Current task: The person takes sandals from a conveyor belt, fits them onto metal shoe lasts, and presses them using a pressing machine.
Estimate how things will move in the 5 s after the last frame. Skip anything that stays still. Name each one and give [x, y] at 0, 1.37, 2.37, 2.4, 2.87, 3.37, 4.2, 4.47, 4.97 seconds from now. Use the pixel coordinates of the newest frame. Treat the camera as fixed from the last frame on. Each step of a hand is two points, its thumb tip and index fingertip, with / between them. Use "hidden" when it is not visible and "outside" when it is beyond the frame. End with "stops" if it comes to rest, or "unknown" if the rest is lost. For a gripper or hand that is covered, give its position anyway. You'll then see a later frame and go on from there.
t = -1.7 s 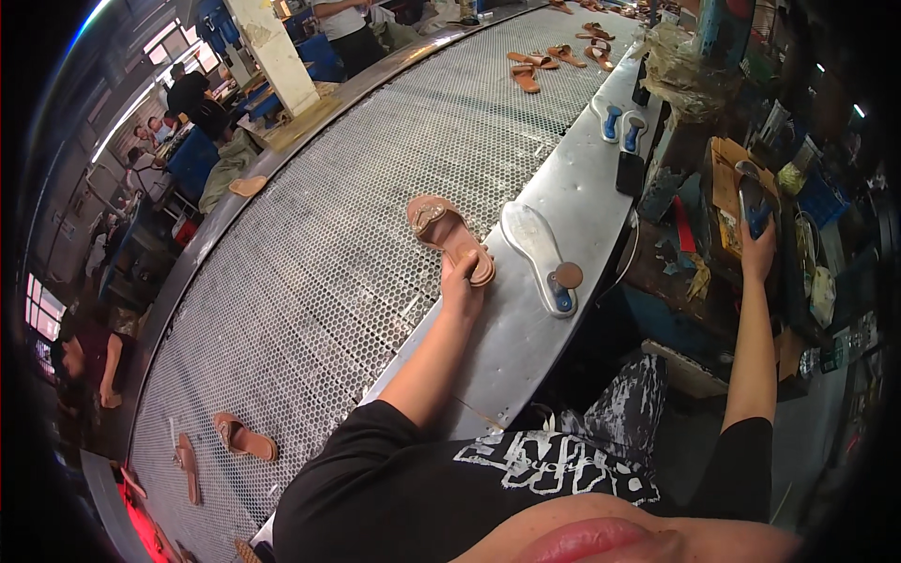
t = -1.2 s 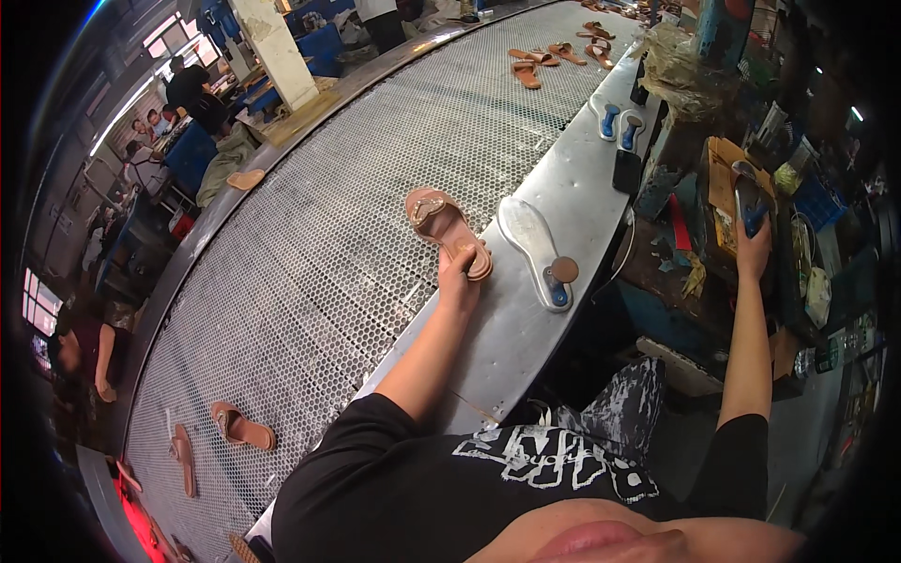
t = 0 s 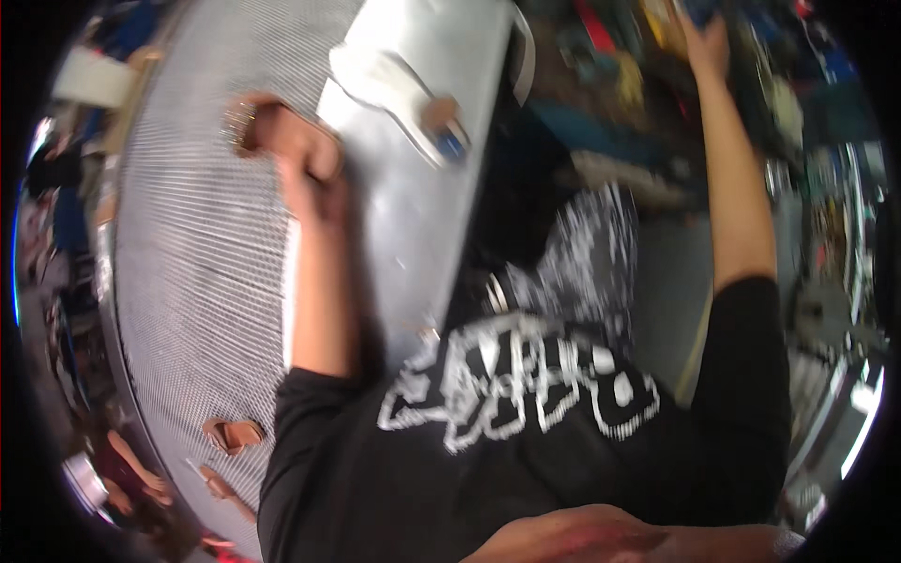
metal shoe last with blue post: [697, 11] hidden outside outside [688, 0] [691, 14] [483, 202] [498, 148] [466, 61]
brown sandal with heart ornament: hidden hidden outside outside outside outside [339, 39] [232, 58] [232, 58]
brown sandal with heart ornament: [282, 135] [311, 129] [297, 120] [296, 121] [297, 127] [290, 123] [329, 188] [289, 205] [318, 202]
left hand: [299, 151]/[301, 137] [321, 134]/[326, 118] [328, 135]/[314, 113] [328, 135]/[313, 113] [332, 138]/[318, 117] [332, 138]/[315, 115] [385, 220]/[414, 186] [330, 205]/[333, 183] [359, 213]/[364, 196]
right hand: [682, 13]/[707, 12] [678, 18]/[707, 19] [679, 11]/[712, 9] [676, 11]/[708, 8] [668, 22]/[700, 17] [675, 35]/[706, 31] [525, 274]/[557, 235] [529, 219]/[552, 184] [474, 109]/[495, 66]

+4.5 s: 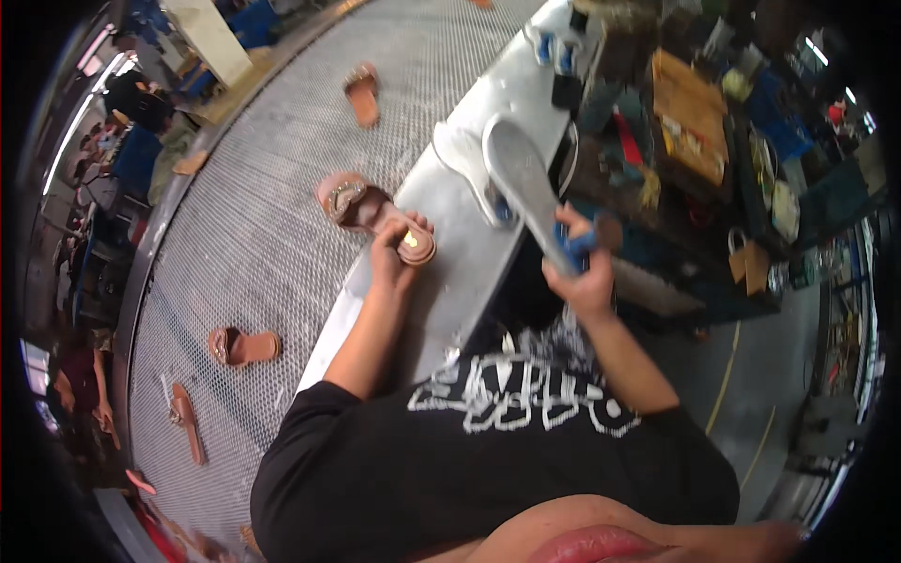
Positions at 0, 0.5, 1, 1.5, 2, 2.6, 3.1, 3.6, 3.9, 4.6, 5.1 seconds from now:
metal shoe last with blue post: [535, 194] [526, 149] [520, 144] stops
metal shoe last with blue post: [470, 172] [470, 172] [482, 173] [483, 211] [480, 218] [478, 223] [474, 224] [447, 280] [489, 252] [596, 215] [702, 132]
brown sandal with heart ornament: [372, 215] [395, 220] [405, 206] [396, 209] [394, 215] [389, 220] [387, 221] [365, 191] [477, 207] [589, 192] [704, 120]
left hand: [403, 226]/[409, 213] [424, 237]/[430, 228] [434, 224]/[438, 213] [428, 224]/[433, 215] [425, 229]/[428, 218] [422, 234]/[424, 225] [417, 235]/[429, 232] [391, 207]/[422, 205] [525, 254]/[521, 244] [618, 260]/[618, 243] [568, 322]/[584, 305]
right hand: [549, 261]/[568, 234] [525, 188]/[547, 158] [502, 202]/[514, 170] [505, 226]/[508, 225] [506, 237]/[508, 234] [506, 240]/[506, 236] [504, 249]/[505, 241] [515, 290]/[523, 296] [557, 304]/[560, 300] [588, 298]/[627, 268] [679, 158]/[709, 144]

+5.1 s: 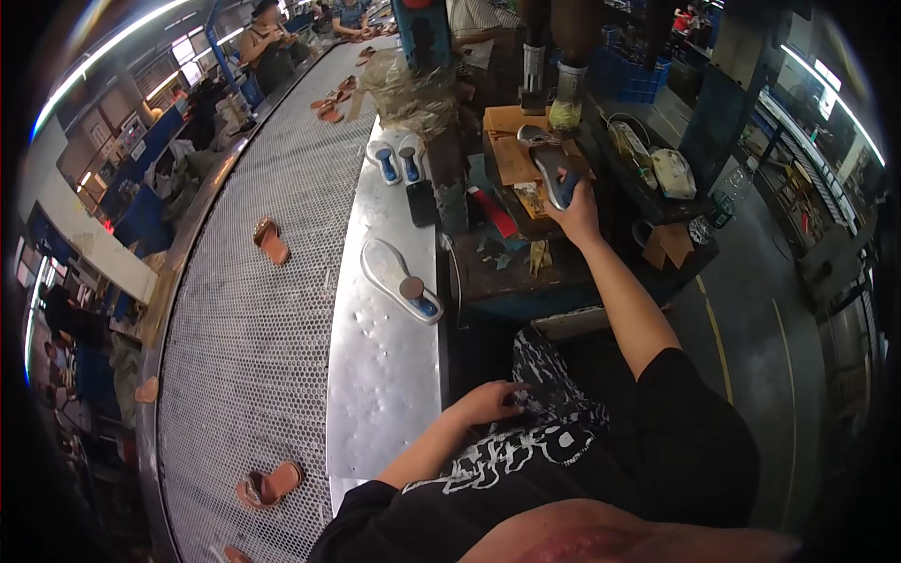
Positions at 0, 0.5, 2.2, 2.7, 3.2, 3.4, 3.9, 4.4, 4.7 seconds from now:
metal shoe last with blue post: [552, 166] [544, 149] hidden [546, 153] [544, 149] [547, 150] [554, 148] [566, 143] [554, 135]
brown sandal with heart ornament: [549, 152] [542, 136] hidden [539, 138] [538, 136] [540, 136] [544, 136] stops
left hand: [522, 407]/[529, 382] [519, 413]/[532, 390] [514, 423]/[531, 401] [520, 421]/[536, 402] [524, 420]/[541, 397] [522, 419]/[539, 394] [531, 407]/[540, 380] [541, 391]/[550, 368] [425, 379]/[417, 355]
right hand: [544, 204]/[565, 170] [541, 186]/[563, 162] [530, 175]/[562, 147] [541, 180]/[571, 156] [545, 178]/[571, 154] [543, 183]/[561, 158] [556, 178]/[569, 152] [566, 138]/[575, 132] [558, 152]/[569, 135]

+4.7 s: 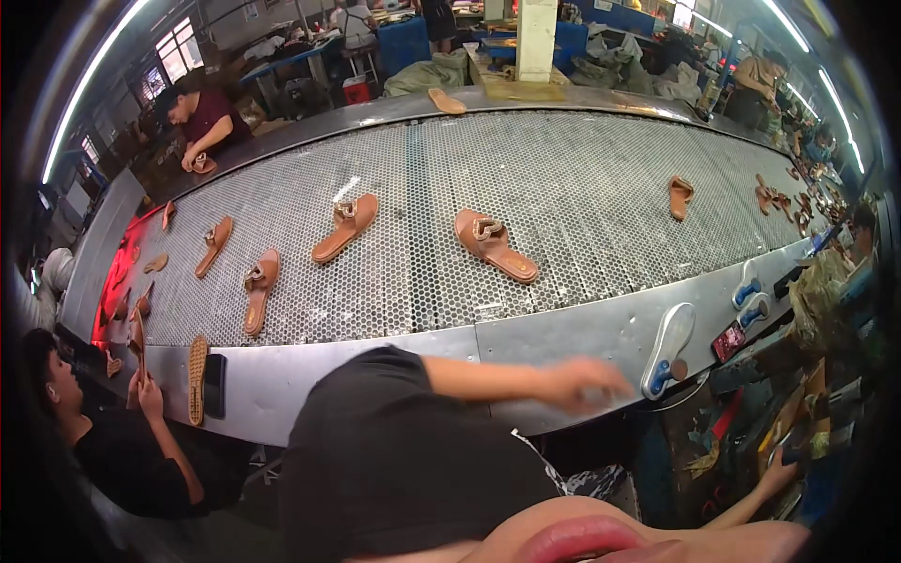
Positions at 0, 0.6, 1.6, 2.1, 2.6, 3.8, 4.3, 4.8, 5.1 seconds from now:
metal shoe last with blue post: [791, 439] [785, 437] [653, 420] [683, 448] [777, 456] [798, 431] [787, 437] [772, 449] [686, 415]
brown sandal with heart ornament: [789, 435] [792, 424] [660, 279] [680, 249] stops
brown sandal with heart ornament: [346, 228] [349, 224] [607, 287] [677, 420] [783, 447] [804, 418] [790, 424] [778, 436] [684, 378]
brown sandal with heart ornament: [496, 245] [496, 245] [496, 245] [496, 245] [496, 245] [496, 245] [492, 260] [510, 247] [614, 402]
left hand: [602, 406]/[629, 395] [344, 251]/[328, 247] [619, 316]/[626, 321] [642, 484]/[656, 468] [621, 304]/[625, 307] [594, 246]/[593, 215] [473, 278]/[461, 237] [502, 315]/[516, 283] [579, 424]/[602, 412]
right hand: [779, 449]/[791, 453] [764, 446]/[783, 456] [598, 469]/[629, 467] [609, 491]/[641, 498] [742, 460]/[768, 468] [778, 442]/[785, 452] [757, 444]/[776, 456] [743, 456]/[763, 464] [633, 445]/[670, 441]

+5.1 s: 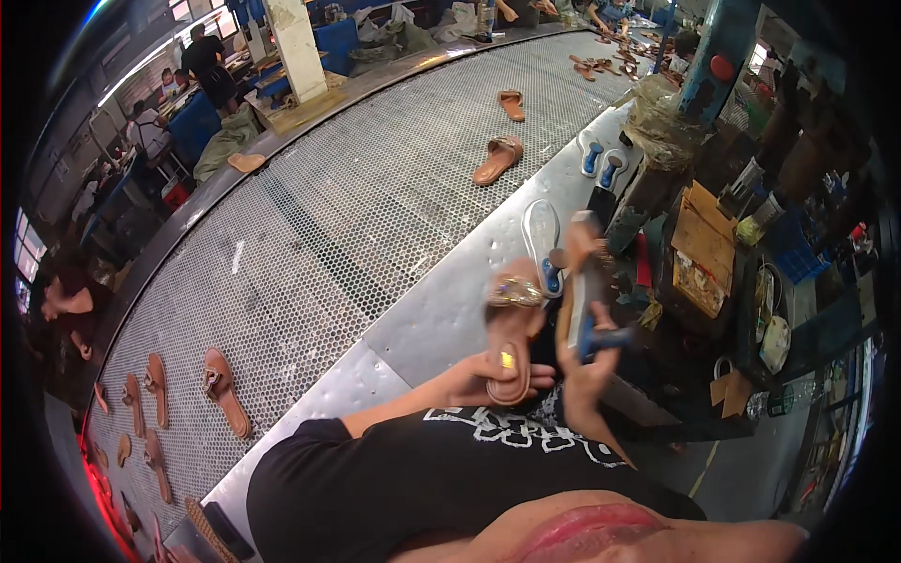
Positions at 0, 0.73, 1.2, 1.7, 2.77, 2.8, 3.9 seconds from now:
metal shoe last with blue post: [543, 242] [543, 242] [547, 247] [553, 292] [597, 331] [603, 333] [713, 250]
metal shoe last with blue post: [587, 296] [482, 292] [475, 293] stops
brown sandal with heart ornament: [583, 263] [410, 163] stops
brown sandal with heart ornament: [511, 327] [437, 271] [433, 272] [402, 267] [581, 313] [588, 315] [717, 241]
left hand: [502, 361]/[520, 338] [449, 317]/[442, 300] [441, 321]/[436, 305] [421, 286]/[422, 280] [594, 373]/[598, 343] [596, 380]/[600, 342] [540, 421]/[561, 402]
right hand: [566, 347]/[598, 322] [499, 335]/[505, 303] [546, 269]/[569, 250] [586, 327]/[593, 320] [563, 410]/[599, 372] [567, 412]/[604, 376] [691, 279]/[718, 270]

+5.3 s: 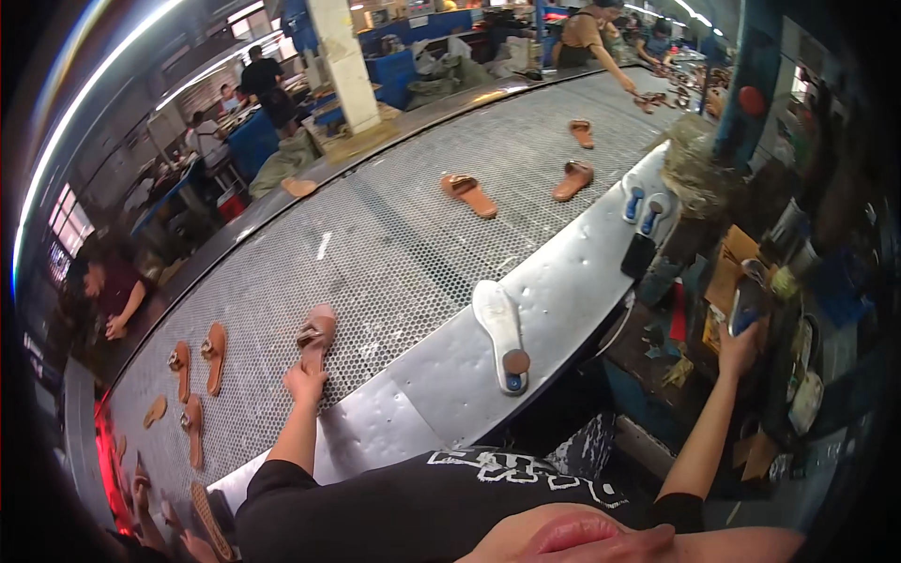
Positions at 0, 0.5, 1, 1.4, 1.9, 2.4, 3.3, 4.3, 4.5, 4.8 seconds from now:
metal shoe last with blue post: [746, 300] [649, 357] [582, 382] [728, 341] [749, 314] [760, 301] [748, 300] [600, 317] [561, 306] [558, 302]
brown sandal with heart ornament: [750, 286] [651, 311] [487, 194] [502, 187] stops
brown sandal with heart ornament: [315, 341] [551, 355] [581, 335] [733, 317] [753, 305] [763, 286] [748, 287] [597, 298] [553, 284] [554, 283]
brown sandal with heart ornament: [214, 358] [214, 358] [214, 358] [214, 358] [214, 358] [214, 358] [214, 358] [254, 326] [256, 327] [299, 324]
left hand: [327, 372]/[301, 361] [546, 403]/[564, 371] [583, 390]/[583, 365] [574, 440]/[593, 423] [559, 460]/[580, 452] [559, 466]/[583, 455] [506, 367]/[517, 350] [277, 340]/[259, 344] [278, 345]/[263, 345] [301, 360]/[288, 345]
right hand: [729, 326]/[759, 321] [620, 395]/[654, 376] [555, 452]/[588, 434] [695, 380]/[729, 358] [726, 342]/[757, 332] [752, 318]/[779, 315] [736, 314]/[767, 310] [595, 361]/[618, 336] [555, 341]/[580, 321] [522, 380]/[543, 349]

